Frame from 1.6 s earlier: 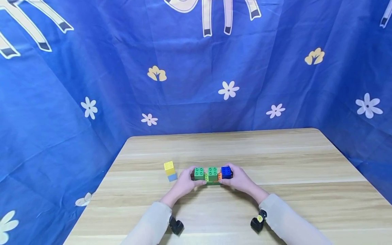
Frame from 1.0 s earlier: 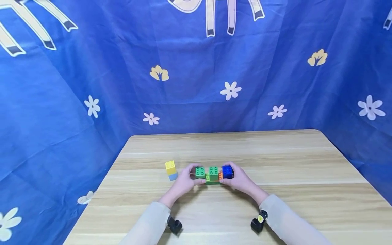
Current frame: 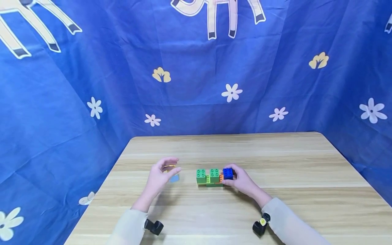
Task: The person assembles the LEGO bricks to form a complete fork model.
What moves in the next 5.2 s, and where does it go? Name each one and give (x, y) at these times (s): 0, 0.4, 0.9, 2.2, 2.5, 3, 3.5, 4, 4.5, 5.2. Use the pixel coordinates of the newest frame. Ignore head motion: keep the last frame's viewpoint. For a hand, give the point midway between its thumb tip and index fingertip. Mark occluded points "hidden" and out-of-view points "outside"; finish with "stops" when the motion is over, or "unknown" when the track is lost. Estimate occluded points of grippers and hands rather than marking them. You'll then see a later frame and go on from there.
green, orange and blue three-pronged brick assembly: (214, 177) (215, 177) (215, 177) (222, 167) (223, 164) (225, 162) (225, 160) (223, 160) (217, 163) (212, 164)
yellow and light blue brick stack: (173, 174) (173, 174) (173, 172) (191, 175) (197, 177) (206, 179) (211, 181) stops
left hand: (168, 165) (158, 163) (160, 167) (180, 171) (187, 173) (196, 176) (200, 178) (200, 177) (191, 167) (188, 165)
right hand: (212, 176) (213, 177) (214, 175) (221, 166) (222, 164) (224, 161) (225, 159) (223, 159) (217, 160) (212, 160)

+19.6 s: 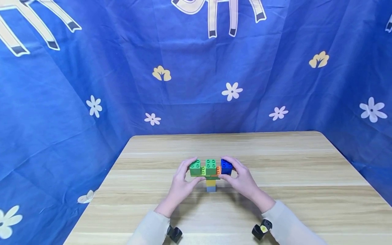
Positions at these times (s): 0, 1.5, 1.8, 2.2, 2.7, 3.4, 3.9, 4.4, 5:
green, orange and blue three-pronged brick assembly: (211, 169) (210, 170) (210, 170) (210, 170) (210, 170) (210, 170) (210, 170) (212, 167) (218, 160)
yellow and light blue brick stack: (211, 186) (211, 186) (211, 186) (211, 186) (211, 186) (211, 186) (211, 186) (213, 183) (218, 176)
left hand: (190, 169) (188, 170) (188, 171) (188, 169) (189, 170) (186, 168) (185, 170) (187, 167) (194, 157)
right hand: (211, 168) (210, 168) (209, 169) (209, 168) (209, 168) (214, 165) (216, 168) (217, 164) (223, 155)

